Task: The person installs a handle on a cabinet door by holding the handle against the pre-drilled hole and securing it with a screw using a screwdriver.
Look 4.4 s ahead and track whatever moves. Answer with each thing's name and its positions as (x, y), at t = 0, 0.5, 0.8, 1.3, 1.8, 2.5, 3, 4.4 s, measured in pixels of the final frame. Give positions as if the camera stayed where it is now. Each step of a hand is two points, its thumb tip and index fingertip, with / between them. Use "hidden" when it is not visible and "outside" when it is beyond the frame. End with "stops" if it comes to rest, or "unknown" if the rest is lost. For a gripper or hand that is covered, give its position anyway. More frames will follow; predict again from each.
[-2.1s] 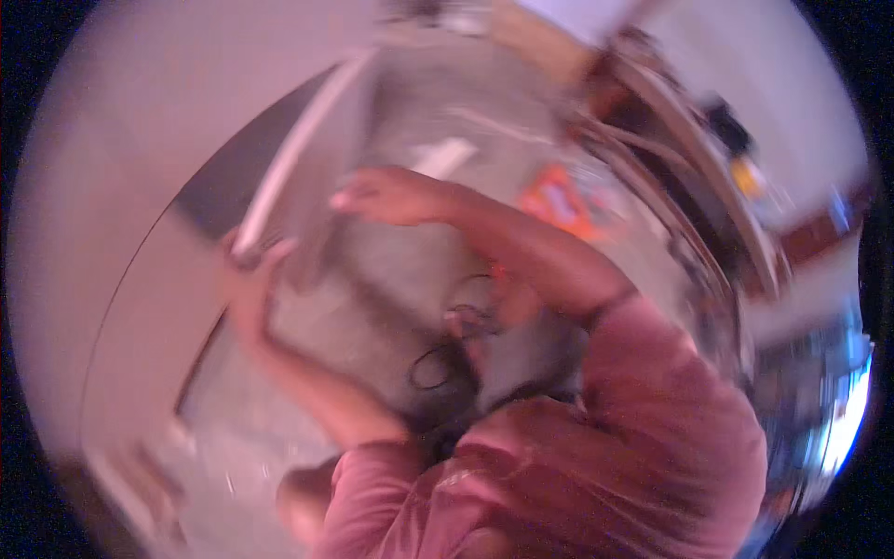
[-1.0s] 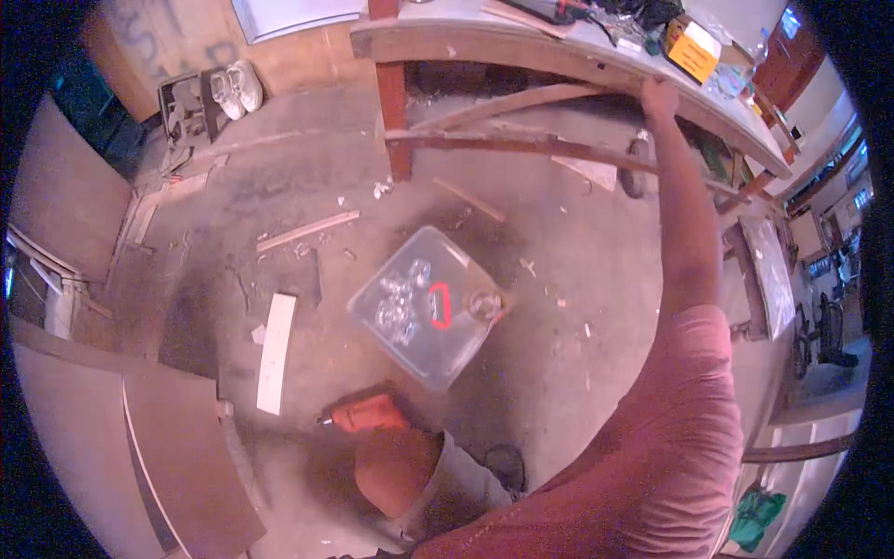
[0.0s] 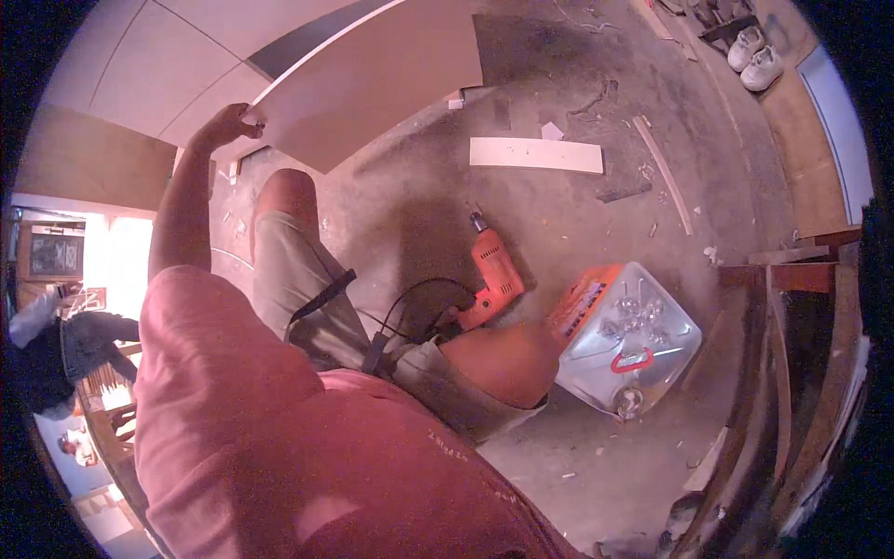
narrow cabinet door: (374, 81) (380, 81) (366, 93) (287, 98) (281, 97) (292, 113) (299, 120) (309, 124)
green and black screwdriver: hidden (727, 514) (675, 349) (248, 23) (214, 60) (269, 88) (277, 99) (248, 120)
round metal knob: (260, 124) hidden hidden hidden (280, 122) hidden hidden hidden
left hand: (256, 133)/(257, 119) (283, 112)/(283, 92) (279, 141)/(275, 127) (286, 121)/(281, 115) (286, 122)/(275, 114) (298, 153)/(275, 144) (304, 161)/(279, 151) (307, 177)/(287, 164)
right hand: (786, 457)/(785, 460) (688, 543)/(704, 525) (622, 414)/(657, 355) outside (188, 39)/(205, 30) (245, 66)/(253, 63) (255, 81)/(261, 80) (232, 111)/(246, 113)

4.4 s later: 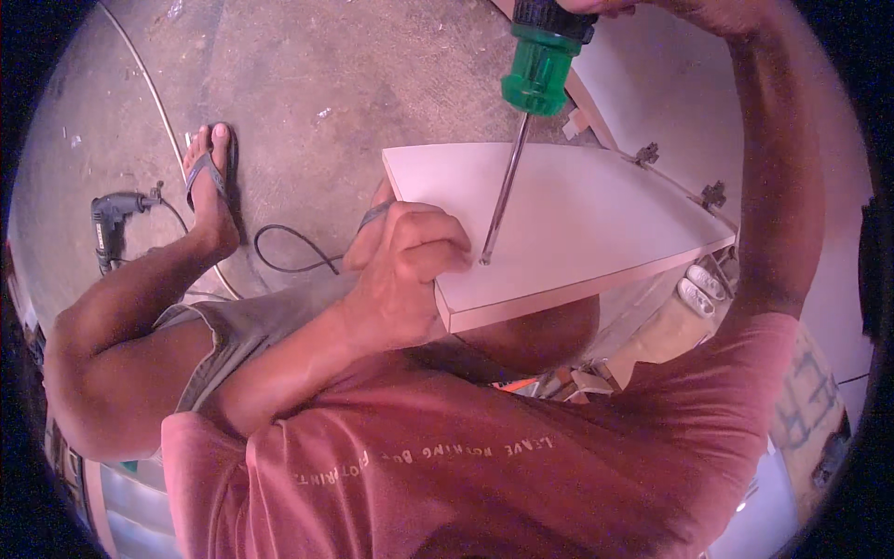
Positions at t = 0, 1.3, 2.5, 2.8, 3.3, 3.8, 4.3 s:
narrow cabinet door: (552, 224) (553, 222) (558, 221) (562, 223) (562, 218) (575, 208) (658, 135)
green and black screwdriver: (532, 92) (507, 81) (518, 76) (530, 79) (531, 61) (603, 8) (693, 325)
small metal screw: (483, 261) (489, 255) (487, 253) (486, 253) (486, 234) hidden hidden
left hand: (466, 291)/(465, 263) (463, 281)/(469, 263) (492, 293)/(469, 256) (495, 291)/(466, 254) (494, 288)/(465, 245) (495, 283)/(490, 219) (549, 42)/outside
right hand: (573, 27)/outside outside outside (559, 6)/outside outside unknown

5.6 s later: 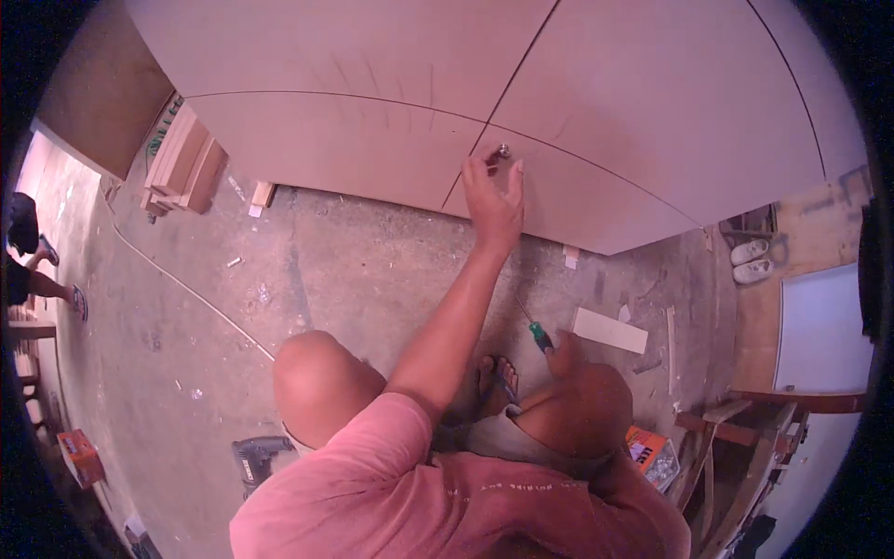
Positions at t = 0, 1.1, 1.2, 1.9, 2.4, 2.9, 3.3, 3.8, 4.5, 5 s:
narrow cabinet door: (576, 193) (548, 166) stops
wide cabinet door: (335, 147) (335, 147) (335, 147) (319, 205) (321, 224) (319, 222) (332, 222) (330, 232) (324, 223) (316, 195)
left hand: (520, 160)/(494, 148) (391, 196)/(419, 191) (388, 197)/(416, 193) (356, 272)/(383, 260) (366, 300)/(400, 290) (359, 307)/(389, 295) (371, 303)/(401, 297) (384, 306)/(408, 302) (399, 298)/(424, 299) (381, 278)/(410, 268)
right hand: (548, 350)/(559, 330) (533, 368)/(539, 356) (537, 374)/(543, 361) (527, 313)/(527, 302) (429, 213)/(435, 207) (469, 154)/(476, 147) (474, 165)/(479, 159) (482, 153)/(485, 150) (472, 120)/(470, 120) (406, 194)/(407, 202)

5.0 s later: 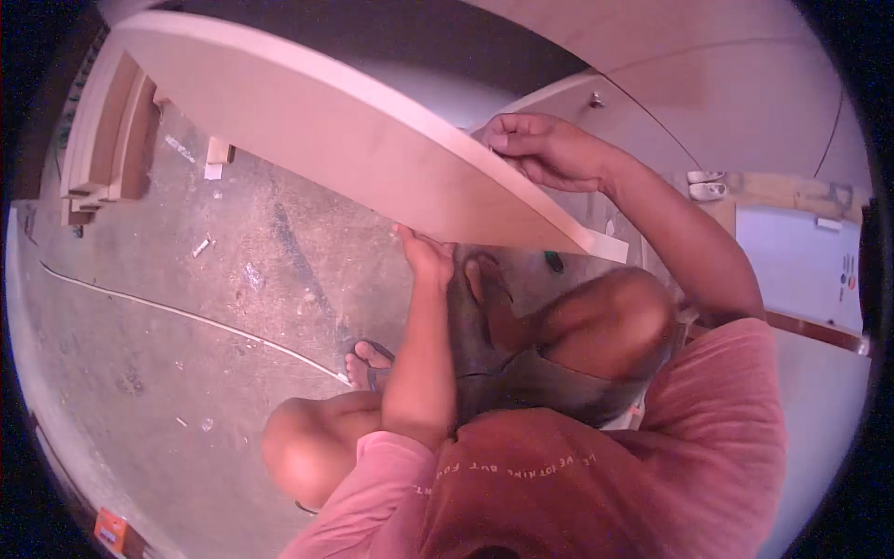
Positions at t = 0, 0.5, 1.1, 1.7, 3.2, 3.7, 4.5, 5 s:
wide cabinet door: (349, 140) (432, 152) (436, 147) (436, 141) (483, 141) (497, 156) (467, 152) (479, 157)
round metal knob: hidden hidden hidden (525, 175) (576, 199) (547, 214) (497, 239) (516, 213)
small metal screw: (492, 148) (530, 179) (511, 185) (508, 186) hidden hidden (526, 184) (532, 199)
left hand: (394, 221)/(422, 204) (369, 217)/(361, 222) (486, 215)/(528, 168) (483, 207)/(530, 165) (539, 227)/(529, 208) (512, 206)/(518, 182) (508, 239)/(487, 222) (526, 223)/(499, 206)
right hand: (490, 138)/(486, 146) (539, 172)/(524, 170) (519, 174)/(499, 175) (518, 173)/(500, 176) (625, 150)/(515, 178) (637, 207)/(530, 165) (539, 234)/(537, 159) (572, 260)/(534, 173)

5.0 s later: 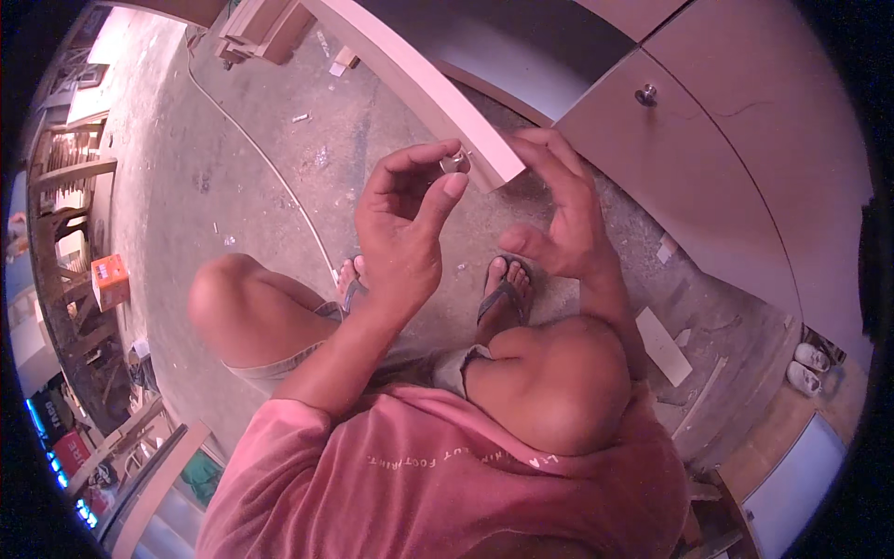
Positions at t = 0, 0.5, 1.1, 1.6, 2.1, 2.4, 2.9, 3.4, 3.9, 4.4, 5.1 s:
wide cabinet door: (416, 84) (405, 89) (399, 93) (400, 97) (401, 102) (401, 103) (399, 102) (396, 88) (364, 54) (351, 41) (362, 42)
round metal knob: (455, 162) (449, 171) (438, 174) (434, 177) (431, 173) (434, 176) (437, 176) (442, 173) hidden hidden (452, 159)
left hand: (461, 178)/(440, 147) (453, 188)/(434, 160) (431, 196)/(424, 177) (432, 190)/(419, 166) (432, 186)/(423, 163) (435, 193)/(422, 169) (433, 200)/(425, 169) (433, 197)/(431, 179) (459, 193)/(452, 174) (460, 183)/(453, 166) (456, 174)/(456, 147)
right hand: (494, 251)/(502, 133) (522, 166)/(494, 145) (489, 165)/(479, 152) (474, 152)/(471, 146) (478, 152)/(475, 146) (476, 152)/(473, 146) (488, 195)/(481, 152) (472, 208)/(480, 157) (492, 190)/(504, 152) (496, 180)/(506, 143) (498, 187)/(499, 141)

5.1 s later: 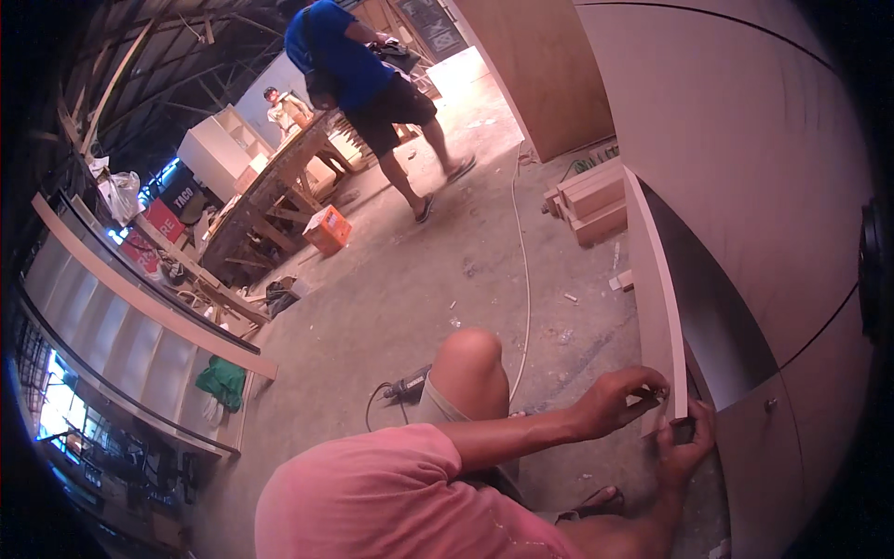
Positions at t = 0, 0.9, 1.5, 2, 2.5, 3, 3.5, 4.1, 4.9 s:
wide cabinet door: (658, 296) (657, 290) (655, 289) (658, 294) (669, 332) (672, 340) (675, 321) stops
left hand: (652, 404)/(663, 389) (659, 407)/(663, 396) (654, 411)/(663, 397) (655, 412)/(663, 397) (654, 406)/(663, 384) (655, 400)/(660, 391) (660, 420)/(668, 381) (657, 406)/(658, 380) (661, 408)/(659, 392)

